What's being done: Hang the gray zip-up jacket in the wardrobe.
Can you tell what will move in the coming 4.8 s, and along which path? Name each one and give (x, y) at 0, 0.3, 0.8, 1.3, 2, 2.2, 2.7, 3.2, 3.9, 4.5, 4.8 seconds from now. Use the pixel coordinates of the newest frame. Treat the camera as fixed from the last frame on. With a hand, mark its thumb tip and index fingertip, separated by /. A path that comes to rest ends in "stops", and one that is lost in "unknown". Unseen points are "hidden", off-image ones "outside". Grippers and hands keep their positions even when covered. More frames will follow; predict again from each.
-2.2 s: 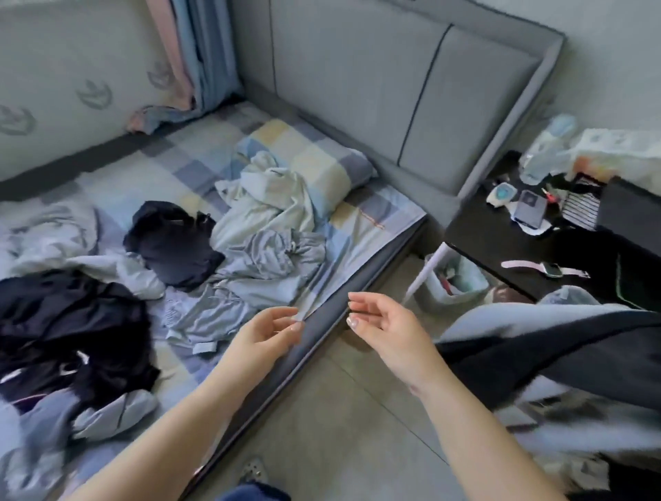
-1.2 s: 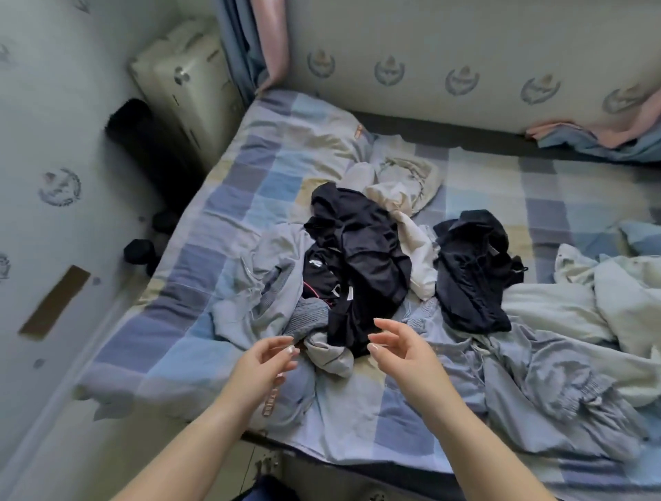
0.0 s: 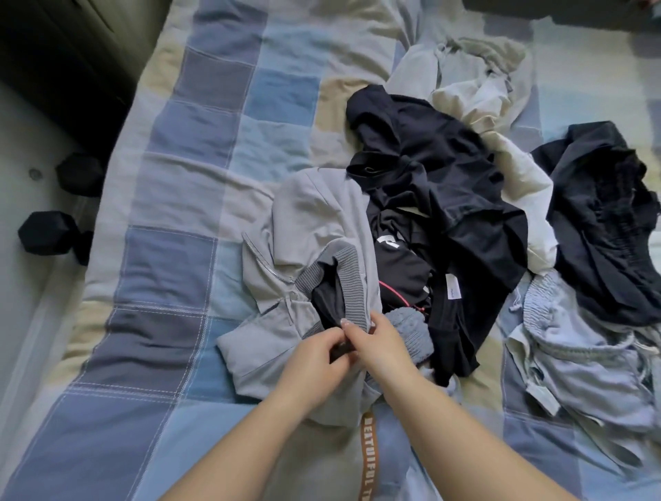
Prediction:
gray zip-up jacket: (310, 284) (340, 288) outside hidden hidden hidden hidden hidden hidden hidden hidden
left hand: (354, 353)/(348, 358) (394, 351)/(404, 343) outside unknown
right hand: (342, 324)/(348, 319) (441, 353)/(430, 352) unknown

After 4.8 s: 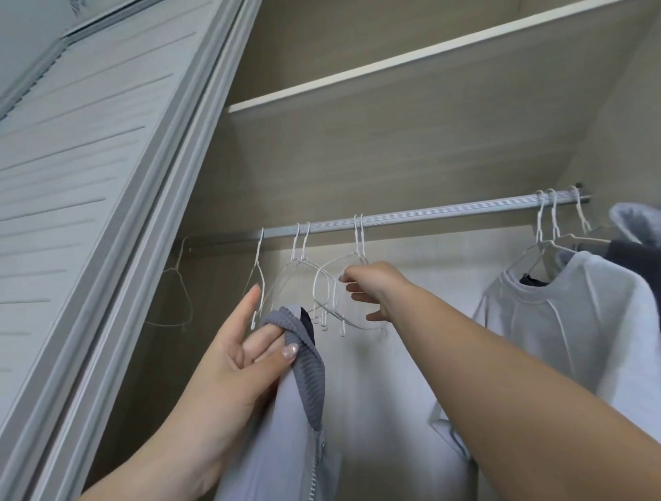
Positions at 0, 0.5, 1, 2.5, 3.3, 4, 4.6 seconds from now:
gray zip-up jacket: (287, 439) (239, 429) (231, 450) outside outside outside outside
white wire hanger: (341, 292) (330, 292) (334, 287) outside outside outside outside
left hand: (297, 355)/(264, 276) (254, 361)/(223, 280) (239, 379)/(226, 302) outside outside outside outside
right hand: (345, 278)/(340, 283) (301, 254)/(306, 274) (340, 261)/(329, 272) outside outside outside outside

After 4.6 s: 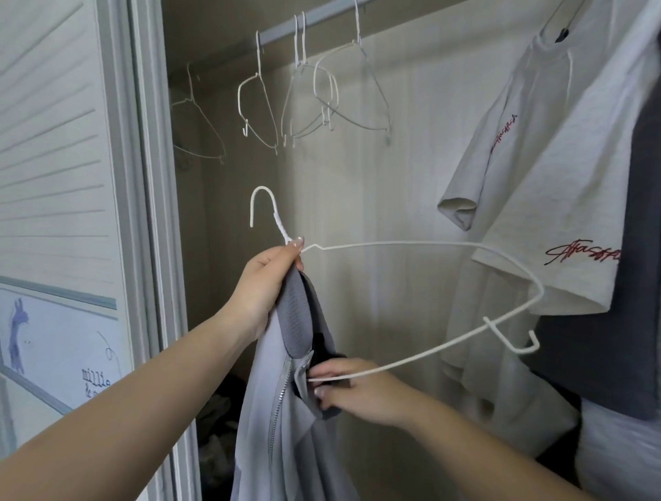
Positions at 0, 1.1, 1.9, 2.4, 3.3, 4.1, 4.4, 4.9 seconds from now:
gray zip-up jacket: (289, 413) (318, 419) (335, 448) (354, 433) (352, 428) (471, 336) (508, 245) (500, 117)
white wire hanger: (346, 289) (307, 303) (337, 327) (350, 298) (358, 284) (432, 198) (459, 82) outside
left hand: (302, 236)/(297, 269) (260, 286)/(267, 289) (341, 308)/(346, 299) (310, 310)/(298, 321) (305, 295)/(291, 304) (428, 233)/(416, 206) (512, 178)/(488, 120) (549, 27)/outside
right hand: (319, 393)/(304, 380) (419, 355)/(412, 343) (402, 350)/(388, 340) (421, 339)/(422, 333) (411, 307)/(420, 320) (474, 243)/(454, 242) (486, 137)/(475, 135) outside

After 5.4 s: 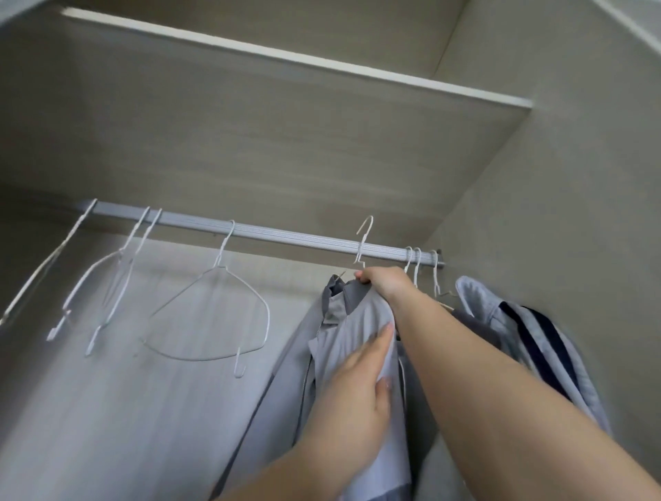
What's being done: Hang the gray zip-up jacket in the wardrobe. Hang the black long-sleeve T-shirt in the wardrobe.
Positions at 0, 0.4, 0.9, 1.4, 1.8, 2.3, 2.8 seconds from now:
gray zip-up jacket: (336, 387) (341, 429) outside outside outside hidden hidden
white wire hanger: (358, 263) (355, 293) (377, 307) hidden hidden hidden hidden
left hand: (387, 369)/(389, 312) (401, 439)/(413, 376) outside unknown
right hand: (358, 276)/(360, 279) (366, 310)/(365, 317) (361, 499)/(360, 426) unknown

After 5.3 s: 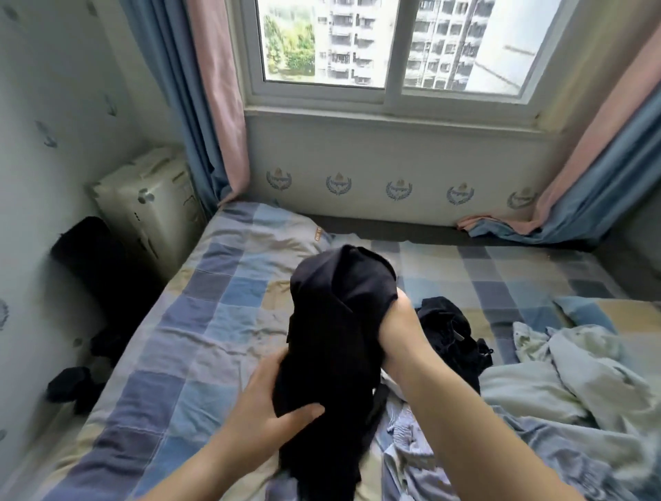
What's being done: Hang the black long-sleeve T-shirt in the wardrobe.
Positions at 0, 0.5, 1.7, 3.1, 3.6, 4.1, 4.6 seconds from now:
black long-sleeve T-shirt: (336, 356) (323, 389) hidden hidden hidden hidden hidden
left hand: (325, 407)/(308, 340) (227, 380)/(251, 324) unknown
right hand: (369, 289)/(348, 293) (418, 227)/(394, 242) unknown

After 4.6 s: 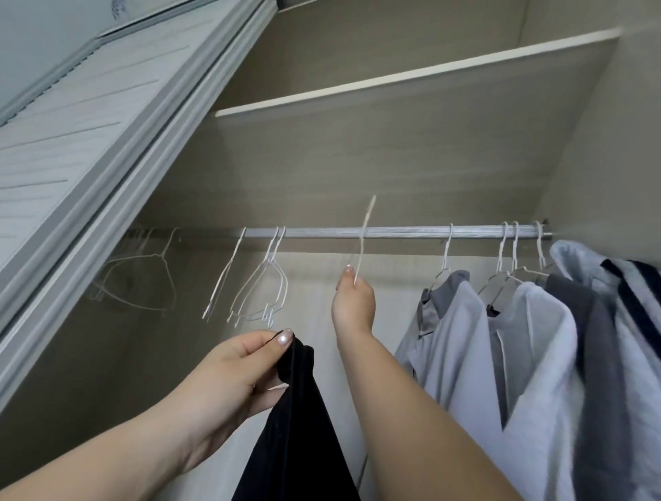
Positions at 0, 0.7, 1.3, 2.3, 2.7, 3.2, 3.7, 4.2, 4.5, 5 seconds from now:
black long-sleeve T-shirt: (297, 439) outside hidden hidden hidden hidden hidden hidden hidden hidden
white wire hanger: (356, 279) outside hidden hidden hidden hidden hidden hidden hidden outside
left hand: (291, 334)/(299, 360) (133, 461)/outside outside outside outside unknown
right hand: (351, 267)/(340, 288) outside unknown

